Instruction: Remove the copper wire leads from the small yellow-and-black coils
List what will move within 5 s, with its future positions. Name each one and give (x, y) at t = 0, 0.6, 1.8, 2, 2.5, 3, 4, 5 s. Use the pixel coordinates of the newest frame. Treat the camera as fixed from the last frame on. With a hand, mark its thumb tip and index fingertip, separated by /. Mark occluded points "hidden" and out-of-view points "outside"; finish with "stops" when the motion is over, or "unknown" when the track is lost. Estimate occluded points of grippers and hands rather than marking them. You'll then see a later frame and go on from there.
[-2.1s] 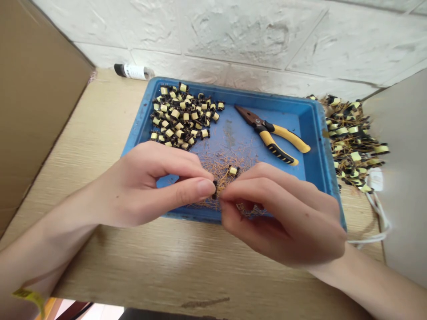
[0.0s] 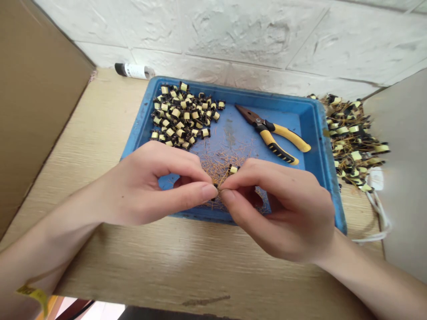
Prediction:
small yellow-and-black coil: (215, 190) (217, 192) (207, 181) (208, 183) (211, 189) (202, 170) (211, 183) (212, 185)
left hand: (213, 188)/(212, 201) (214, 191)/(212, 209) (200, 178)/(194, 203) (201, 180)/(214, 198) (203, 186)/(210, 207) (197, 165)/(176, 195) (206, 177)/(188, 207) (206, 180)/(188, 208)
right hand: (223, 189)/(223, 201) (226, 194)/(230, 208) (235, 181)/(231, 193) (223, 188)/(219, 191) (224, 187)/(219, 197) (230, 187)/(229, 202) (228, 187)/(220, 194) (226, 185)/(217, 194)

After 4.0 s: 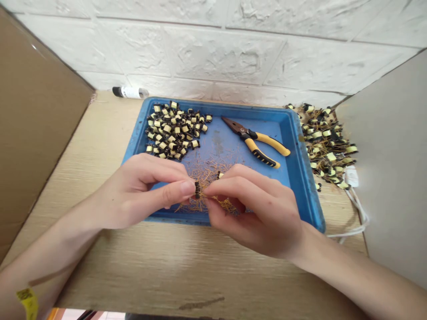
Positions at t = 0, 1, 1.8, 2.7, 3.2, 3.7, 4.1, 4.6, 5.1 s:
left hand: (193, 184)/(178, 212) (193, 187)/(178, 212) (192, 186)/(174, 212) (195, 188)/(176, 214) (195, 188)/(176, 214) (196, 190)/(177, 215) (195, 189)/(178, 213) (195, 188)/(185, 211) (193, 184)/(187, 207)
right hand: (212, 192)/(204, 198) (210, 190)/(202, 199) (213, 193)/(205, 202) (210, 195)/(205, 204) (210, 194)/(205, 203) (210, 194)/(203, 203) (210, 193)/(203, 202) (218, 193)/(215, 208) (212, 193)/(227, 217)

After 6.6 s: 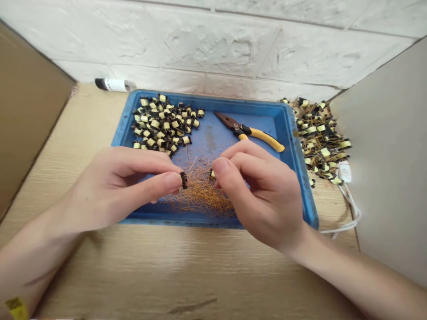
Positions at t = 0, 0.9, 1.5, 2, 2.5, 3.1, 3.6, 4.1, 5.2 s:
small yellow-and-black coil: (183, 180) (182, 171) (185, 175) (183, 165) (182, 164) (179, 165) (175, 175) (151, 172) (151, 167)
yellow-handled needle-nose pliers: (242, 132) (242, 132) (242, 132) (242, 132) (242, 131) (260, 108) (241, 137) (233, 169) (221, 183)
left hand: (180, 177)/(174, 199) (181, 170)/(177, 191) (187, 183)/(186, 185) (182, 172)/(186, 173) (182, 171)/(187, 174) (180, 172)/(184, 174) (174, 176)/(176, 192) (153, 163)/(167, 193) (150, 167)/(172, 178)
right hand: (210, 162)/(223, 197) (211, 165)/(214, 181) (206, 178)/(224, 211) (246, 129)/(251, 146) (246, 146)/(254, 151) (265, 126)/(269, 143) (262, 156)/(274, 200) (237, 198)/(264, 225) (222, 206)/(242, 217)

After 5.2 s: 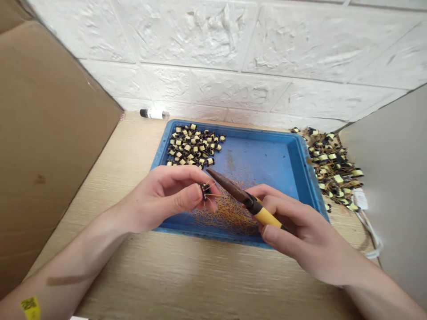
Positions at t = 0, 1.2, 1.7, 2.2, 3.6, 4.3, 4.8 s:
small yellow-and-black coil: (206, 190) (202, 191) (206, 196) (206, 196) (200, 195) (198, 195) (202, 197)
yellow-handled needle-nose pliers: (254, 205) (255, 203) (246, 202) (244, 202) (255, 204) (257, 206) (253, 208)
left hand: (209, 190)/(218, 198) (210, 186)/(208, 212) (212, 199)/(194, 220) (208, 201)/(202, 217) (205, 198)/(197, 213) (210, 195)/(200, 211) (214, 203)/(198, 218)
right hand: (250, 224)/(266, 236) (249, 221)/(256, 236) (247, 219)/(253, 224) (245, 215)/(257, 228) (251, 217)/(271, 243) (251, 219)/(272, 244) (248, 222)/(260, 244)

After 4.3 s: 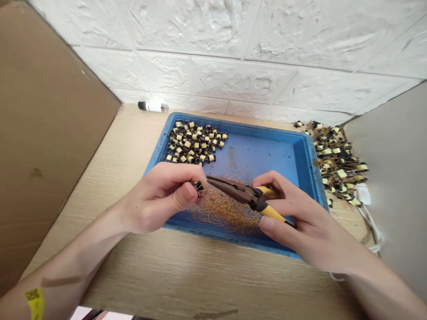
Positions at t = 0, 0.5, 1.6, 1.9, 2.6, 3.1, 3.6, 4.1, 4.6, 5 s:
small yellow-and-black coil: (197, 188) (202, 190) (200, 209) (197, 199) (208, 199) (188, 188) (162, 172) (176, 177) (183, 183) (189, 186)
yellow-handled needle-nose pliers: (258, 200) (254, 202) (261, 211) (259, 206) (318, 178) (269, 191) (264, 190) (265, 190) (277, 200) (266, 202)
left hand: (210, 187)/(200, 204) (213, 195)/(197, 212) (205, 193)/(215, 214) (189, 190)/(201, 213) (203, 196)/(215, 211) (211, 205)/(201, 204) (187, 184)/(191, 195) (195, 191)/(199, 196) (205, 193)/(206, 203) (206, 188)/(204, 211)
right hand: (252, 213)/(272, 238) (248, 216)/(260, 238) (261, 219)/(270, 225) (258, 214)/(269, 223) (303, 189)/(317, 211) (265, 202)/(275, 221) (262, 202)/(275, 223) (263, 202)/(277, 225) (266, 207)/(277, 234) (261, 212)/(274, 233)

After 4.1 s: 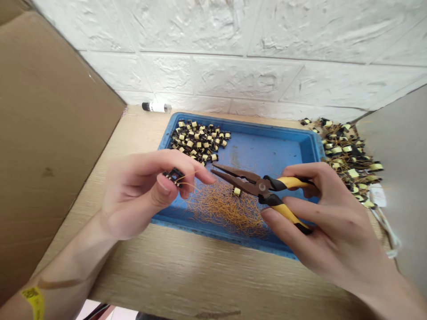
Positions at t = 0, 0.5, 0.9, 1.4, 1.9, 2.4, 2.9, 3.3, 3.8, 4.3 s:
small yellow-and-black coil: (175, 177) (183, 182) (189, 186) (203, 194) (199, 189) (201, 178) (198, 170) (203, 173) (202, 178) (207, 203)
yellow-handled needle-nose pliers: (269, 190) (281, 201) (270, 203) (268, 200) (268, 199) (264, 192) (267, 191) (266, 191) (260, 191) (324, 153)
left hand: (192, 190)/(198, 196) (203, 192)/(206, 203) (205, 188)/(205, 211) (220, 203)/(224, 201) (225, 208)/(223, 201) (215, 181)/(219, 174) (207, 171)/(217, 162) (210, 175)/(215, 173) (206, 175)/(215, 180) (212, 189)/(223, 201)
right hand: (266, 203)/(281, 227) (269, 208)/(281, 236) (263, 213)/(278, 235) (266, 208)/(276, 225) (267, 207)/(279, 222) (262, 201)/(277, 216) (263, 200)/(277, 218) (263, 199)/(279, 218) (258, 201)/(271, 214) (307, 164)/(305, 191)

